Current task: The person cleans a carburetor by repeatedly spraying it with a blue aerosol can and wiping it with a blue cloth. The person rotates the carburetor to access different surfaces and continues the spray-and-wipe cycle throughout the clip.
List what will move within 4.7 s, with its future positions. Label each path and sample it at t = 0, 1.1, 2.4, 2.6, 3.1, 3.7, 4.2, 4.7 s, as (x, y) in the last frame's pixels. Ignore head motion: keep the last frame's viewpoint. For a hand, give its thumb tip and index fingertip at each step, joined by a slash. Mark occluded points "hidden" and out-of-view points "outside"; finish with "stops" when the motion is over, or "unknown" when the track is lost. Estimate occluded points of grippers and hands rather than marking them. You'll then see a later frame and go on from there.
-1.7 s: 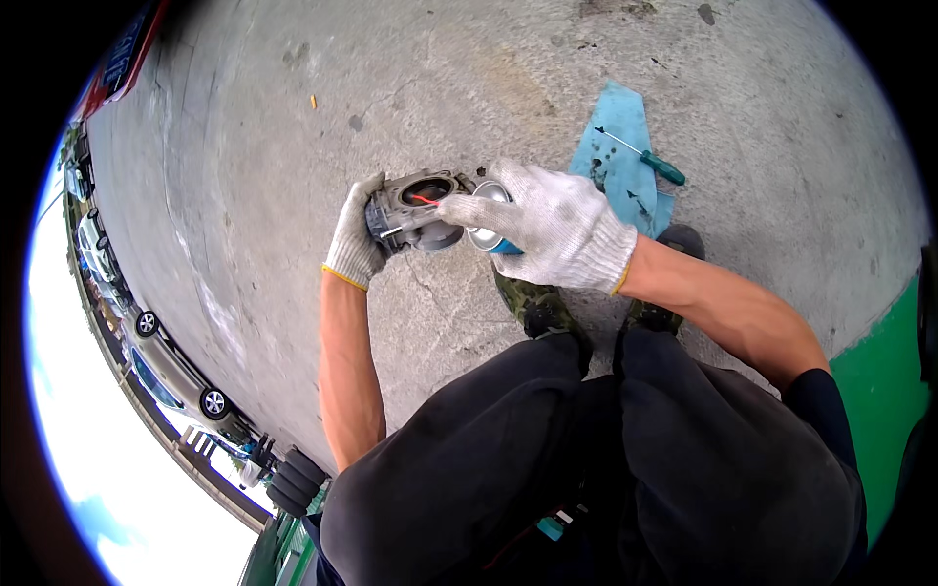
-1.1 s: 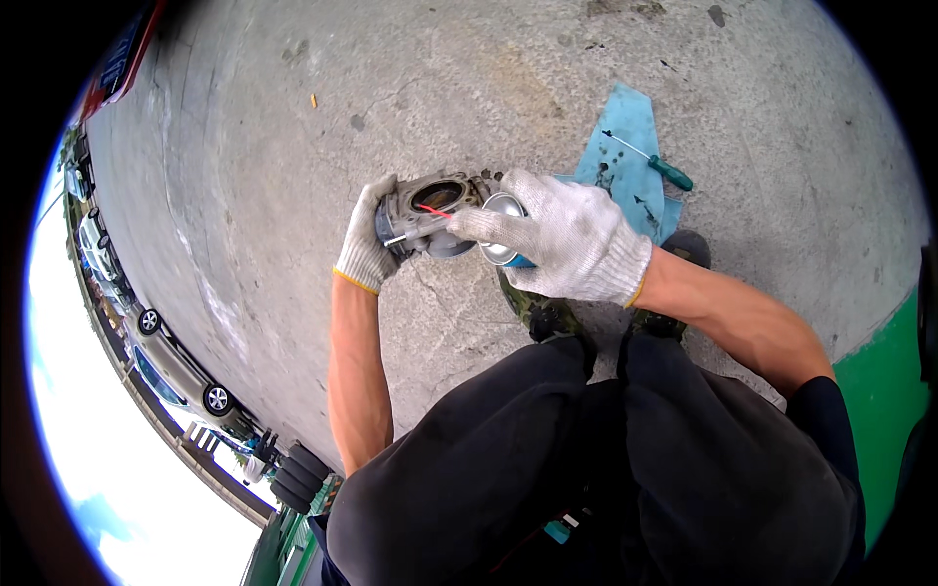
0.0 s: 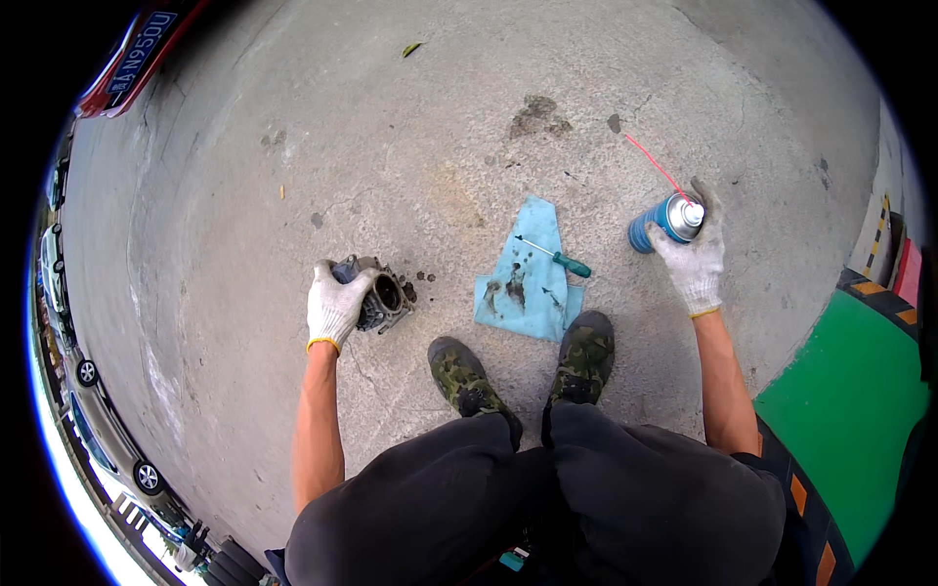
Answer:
grey metal carburetor: (377, 296) (379, 288) (380, 284) (373, 291) (387, 282) (385, 288) (395, 281) (354, 297)
green-handled screwdriver: (560, 259) (562, 237) (519, 295) (513, 303) (583, 315) (645, 327) stops
left hand: (372, 271)/(339, 272) (384, 265)/(348, 257) (383, 264)/(347, 262) (371, 269)/(335, 271) (393, 260)/(355, 255) (388, 267)/(351, 250) (403, 291)/(386, 269) (363, 303)/(341, 276)
right hand: (651, 227)/(695, 179) (562, 243)/(568, 228) (488, 335)/(485, 325) (535, 302)/(527, 286) (498, 351)/(497, 344) (646, 339)/(656, 319) (479, 241)/(476, 231) (477, 339)/(477, 335)

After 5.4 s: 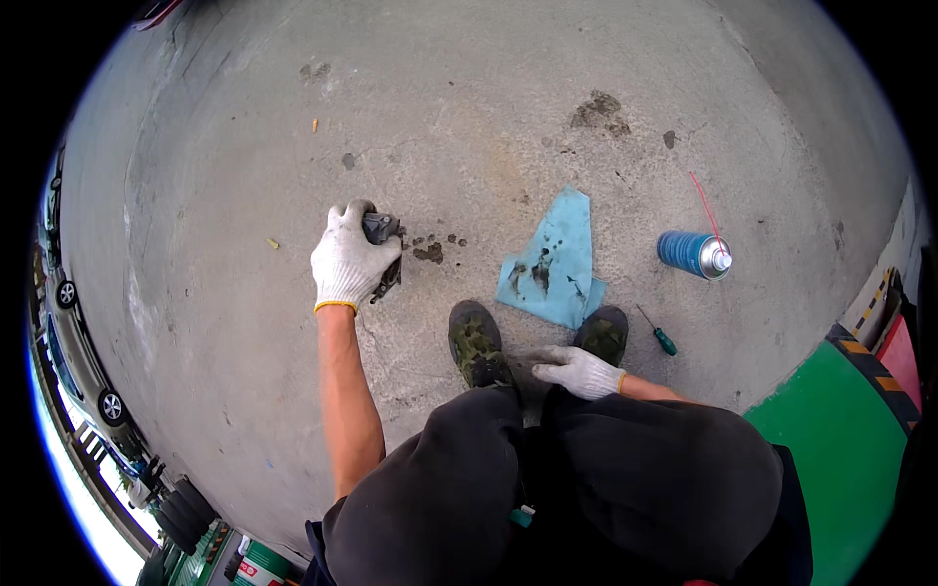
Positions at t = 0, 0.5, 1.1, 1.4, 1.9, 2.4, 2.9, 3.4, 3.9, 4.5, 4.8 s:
grey metal carburetor: (383, 249) (352, 260) (357, 252) (354, 246) (361, 255) (369, 254) (377, 254) (381, 248) stops
blue aerosol can with red straw: (692, 253) (692, 253) (692, 253) (692, 253) (692, 253) (692, 253) (672, 254) (611, 267) (603, 254) (615, 266) (619, 269)
white knit work glove: hidden hidden hidden (562, 362) (533, 311) (623, 337) (670, 361) stops
left hand: (390, 240)/(367, 213) (360, 246)/(334, 218) (363, 239)/(336, 211) (362, 232)/(335, 206) (362, 236)/(337, 209) (372, 240)/(346, 212) (383, 235)/(355, 209) (389, 224)/(360, 204) stops
right hand: (537, 373)/(526, 357) (495, 314)/(484, 307) (496, 343)/(485, 326) (559, 372)/(546, 353) (559, 350)/(564, 306) (652, 366)/(659, 356) (641, 261)/(686, 217) (599, 282)/(593, 240) (591, 270)/(584, 228) (599, 282)/(602, 237) (603, 284)/(603, 243)

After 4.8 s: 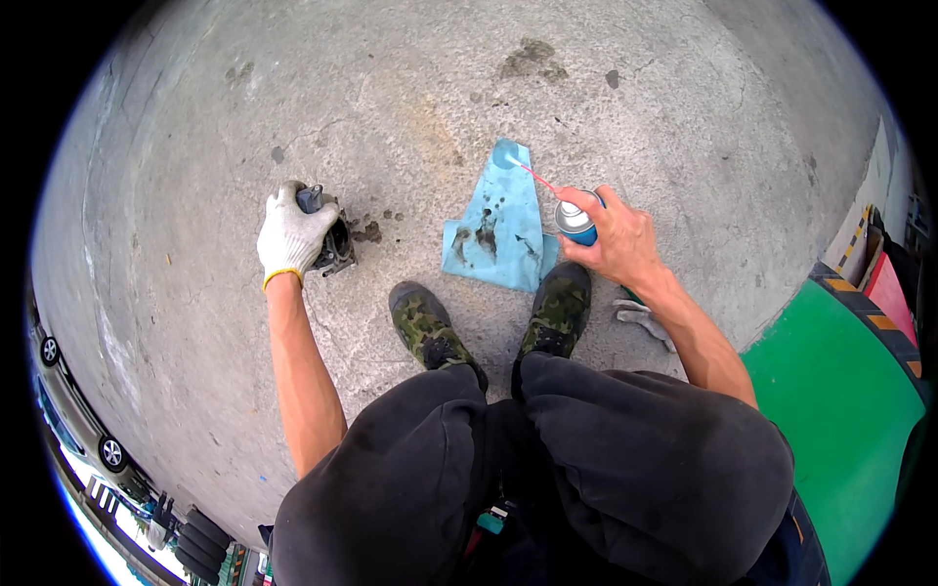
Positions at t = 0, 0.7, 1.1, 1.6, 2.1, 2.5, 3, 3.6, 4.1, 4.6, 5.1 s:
grey metal carburetor: (328, 230) (328, 230) (327, 229) (324, 234) (346, 238) (352, 243) (353, 239) (353, 244) stops
blue aerosol can with red straw: (579, 218) (581, 217) (582, 216) (661, 180) stops
stained light blue cloth: (498, 224) (498, 224) (498, 224) (498, 224) (501, 222) (476, 244) (497, 251) (439, 183) (439, 221) stops
left hand: (331, 207)/(299, 189) (328, 204)/(299, 188) (330, 202)/(300, 188) (327, 207)/(293, 193) (347, 213)/(314, 201) (348, 217)/(317, 209) (359, 221)/(326, 204) (352, 224)/(317, 211) (346, 240)/(316, 225) stops
right hand: (565, 237)/(557, 192) (565, 239)/(560, 190) (567, 237)/(562, 192) (651, 183)/(707, 150) (529, 174)/(541, 170) (447, 194)/(453, 188) (381, 242)/(382, 235) (422, 125)/(422, 106) (390, 275)/(371, 268) (387, 277)/(367, 272) (401, 274)/(379, 270)

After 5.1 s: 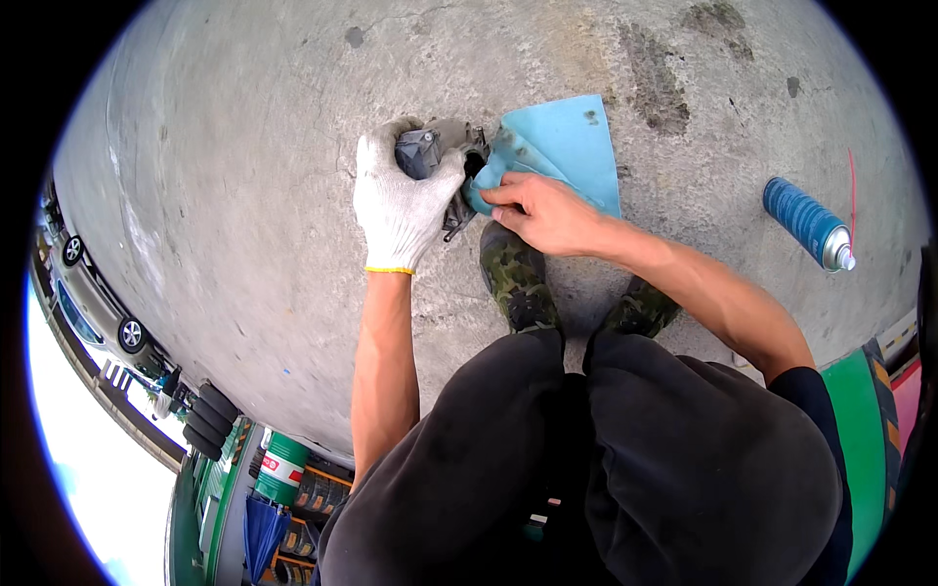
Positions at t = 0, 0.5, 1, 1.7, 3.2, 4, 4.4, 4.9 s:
grey metal carburetor: (444, 167) (445, 165) (447, 157) (441, 151) (461, 151) (435, 203) stops
stained light blue cloth: (557, 152) (556, 146) (557, 142) (579, 152) (567, 135) (563, 149) stops
left hand: (453, 156)/(411, 127) (457, 154)/(415, 125) (462, 146)/(420, 113) (447, 113)/(412, 101) (473, 138)/(429, 108) (443, 216)/(397, 200) (442, 227)/(396, 216) (444, 219)/(395, 207)
right hand: (502, 210)/(473, 197) (503, 206)/(478, 189) (498, 200)/(479, 180) (476, 147)/(464, 134) (500, 184)/(488, 172) (495, 211)/(478, 197) (497, 220)/(481, 209) (499, 211)/(479, 198)

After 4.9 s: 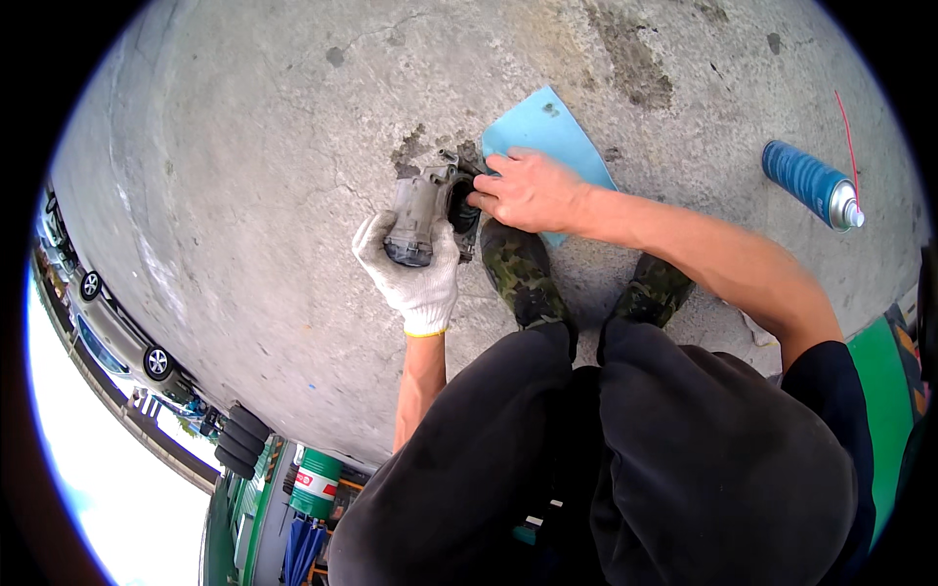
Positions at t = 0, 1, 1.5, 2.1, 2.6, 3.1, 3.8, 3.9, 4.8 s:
grey metal carburetor: (431, 211) (427, 211) (422, 208) (422, 208) (423, 201) (416, 198) (418, 203) stops
left hand: (440, 222)/(388, 215) (441, 220)/(388, 210) (437, 216)/(383, 209) (430, 213)/(379, 209) (419, 202)/(367, 197) (409, 195)/(364, 195) (411, 196)/(364, 198) (410, 196)/(363, 198) (393, 184)/(358, 198)
right hand: (495, 207)/(473, 198) (491, 201)/(465, 189) (503, 201)/(461, 191) (493, 200)/(460, 191) (461, 224)/(452, 211) (451, 200)/(449, 187) (453, 191)/(451, 177) (453, 193)/(453, 179) (425, 179)/(421, 175)

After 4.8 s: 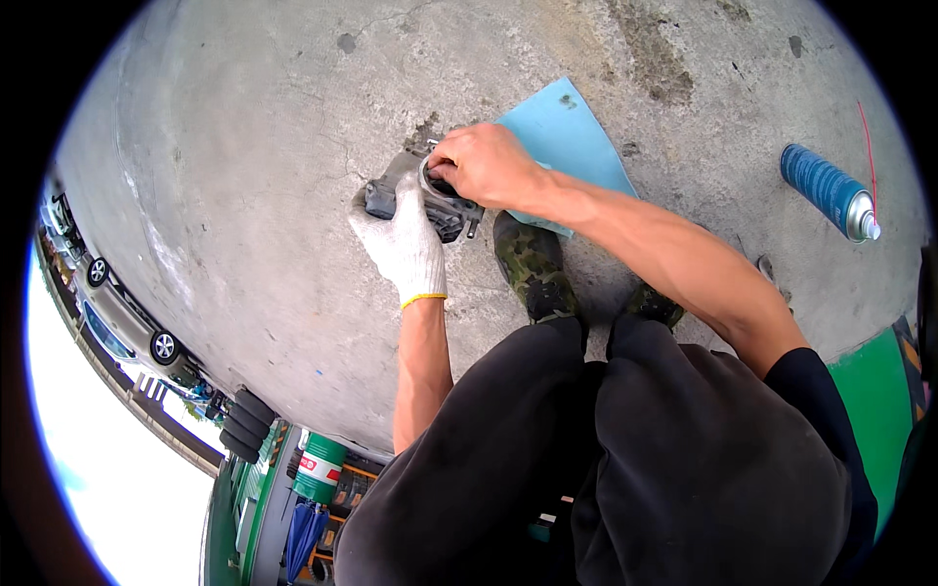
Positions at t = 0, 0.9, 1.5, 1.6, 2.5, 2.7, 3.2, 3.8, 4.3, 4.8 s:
grey metal carburetor: (424, 196) (434, 184) (472, 235) (471, 242) (434, 215) (441, 222) (426, 194) (440, 192) (452, 203) (448, 196)
stained light blue cloth: (567, 145) (552, 149) (505, 139) (510, 139) (465, 98) (498, 113) (475, 77) (489, 93) (499, 108) (508, 133)
left hand: (404, 172)/(367, 186) (391, 128)/(402, 135) (448, 136)/(468, 153) (440, 136)/(466, 149) (389, 174)/(369, 147) (397, 170)/(387, 150) (406, 171)/(350, 168) (411, 171)/(369, 167) (412, 178)/(385, 161) (388, 175)/(380, 174)
right hand: (437, 168)/(433, 164) (526, 88)/(530, 69) (503, 226)/(504, 207) (492, 233)/(509, 214) (465, 212)/(478, 198) (473, 229)/(486, 218) (463, 146)/(490, 138) (470, 161)/(488, 150) (484, 202)/(488, 191) (533, 124)/(547, 116)

